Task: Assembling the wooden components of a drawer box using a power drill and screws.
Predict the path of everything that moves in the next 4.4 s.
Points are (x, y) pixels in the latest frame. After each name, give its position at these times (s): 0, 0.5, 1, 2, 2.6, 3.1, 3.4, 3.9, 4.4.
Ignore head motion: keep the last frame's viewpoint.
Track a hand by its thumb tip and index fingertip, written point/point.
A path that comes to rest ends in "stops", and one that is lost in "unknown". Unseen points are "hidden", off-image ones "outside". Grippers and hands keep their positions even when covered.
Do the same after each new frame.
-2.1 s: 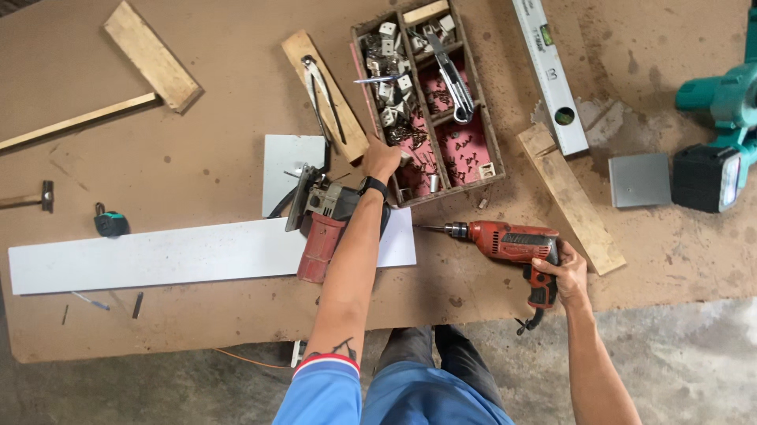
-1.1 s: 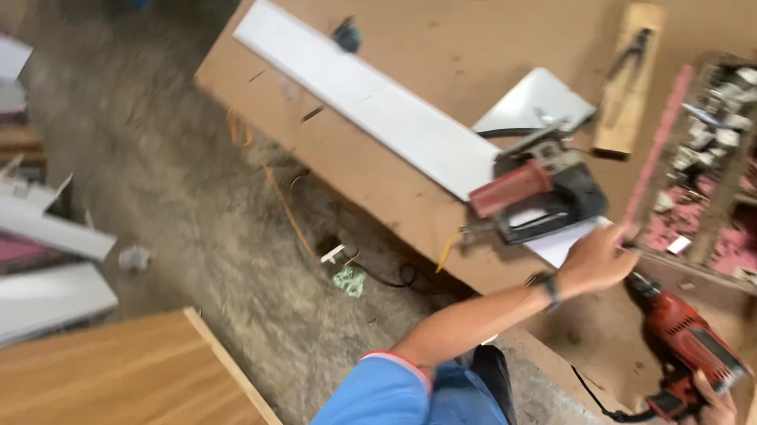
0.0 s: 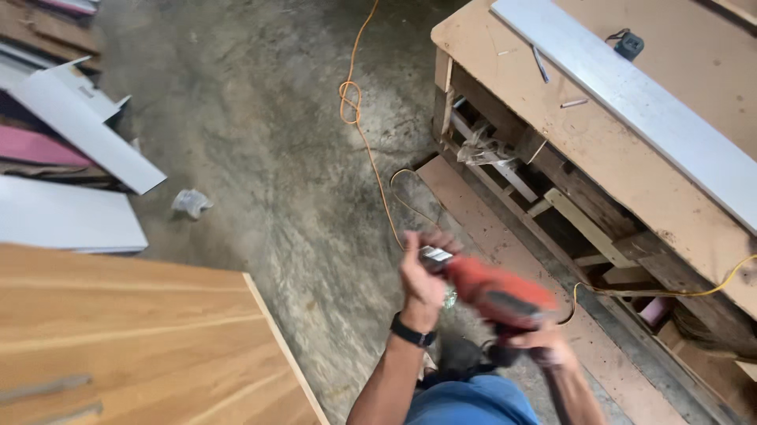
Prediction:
red power drill: (499, 296) (339, 187) (328, 102) (424, 212) stops
silver screwdriver bit: hidden (257, 146) (286, 33) (421, 30) (418, 25) (419, 26) (422, 25) (424, 27) (418, 29)
left hand: (407, 233)/(432, 235) (267, 134)/(282, 156) (296, 29)/(299, 52) (429, 28)/(445, 34) (421, 22)/(437, 31) (420, 24)/(436, 33) (422, 23)/(439, 32) (426, 24)/(431, 35) (417, 24)/(434, 32)
right hand: (516, 344)/(501, 301) (356, 216)/(345, 198) (316, 131)/(326, 119) (411, 222)/(422, 220) unknown

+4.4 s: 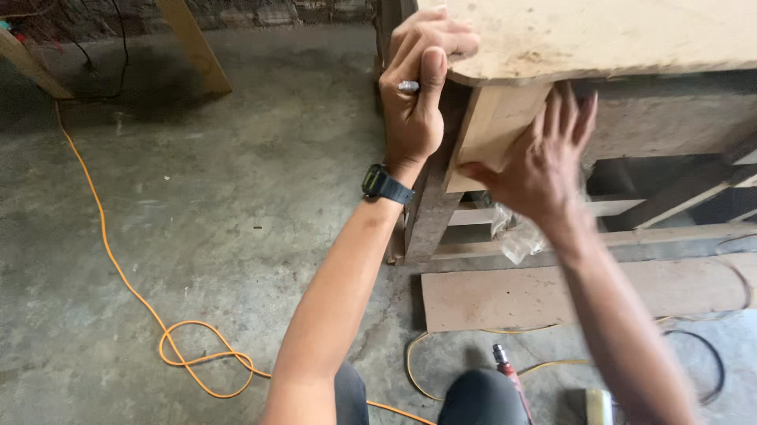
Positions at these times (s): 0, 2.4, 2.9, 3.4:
silver screwdriver bit: (409, 86) hidden hidden (455, 33)
left hand: (433, 56)/(475, 55) (426, 87)/(430, 46) (477, 34)/(487, 5) (463, 26)/(482, 10)

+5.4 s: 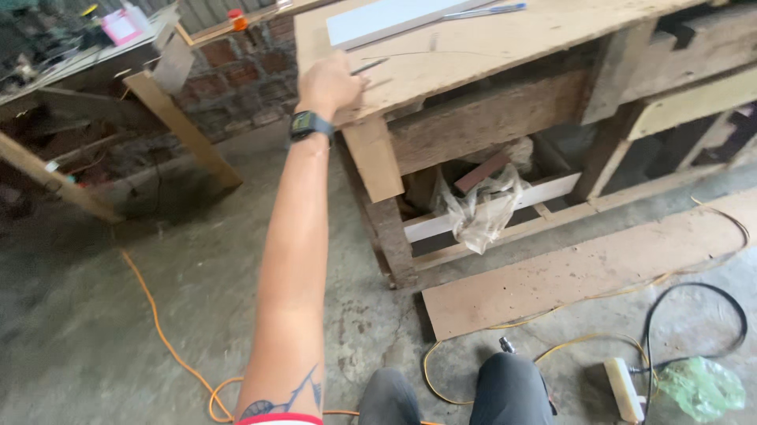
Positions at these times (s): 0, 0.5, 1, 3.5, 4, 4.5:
red power drill: (509, 347) (509, 347) (529, 380) hidden hidden hidden
silver screwdriver bit: (368, 67) hidden hidden (341, 106) stops

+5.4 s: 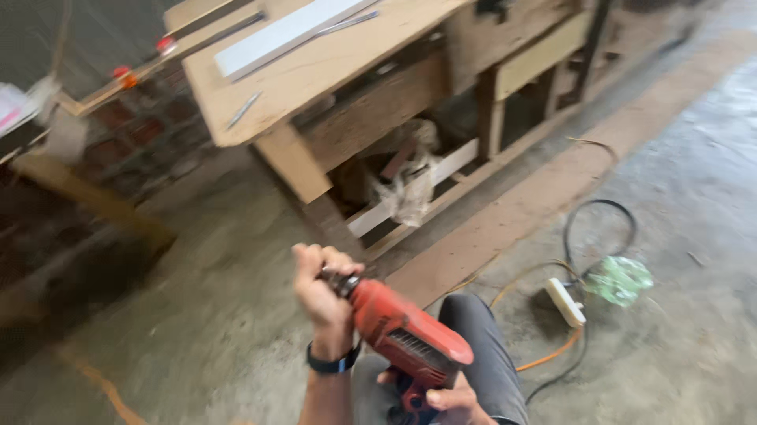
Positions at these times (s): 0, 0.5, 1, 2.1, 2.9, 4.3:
red power drill: (405, 334) (410, 340) (401, 331) (399, 267) (370, 249) (418, 264)
thin dark drill bit: hidden hidden hidden (339, 201) (311, 193) (341, 206)
left hand: (302, 246)/(326, 271) (303, 248)/(330, 279) (294, 251)/(323, 277) (295, 174)/(258, 172) (319, 168)/(284, 150) (305, 193)/(291, 188)
right hand: (431, 400)/(401, 345) (424, 401)/(412, 357) (420, 392)/(405, 356) (393, 319)/(404, 277) (365, 293)/(385, 244) (431, 317)/(421, 299)

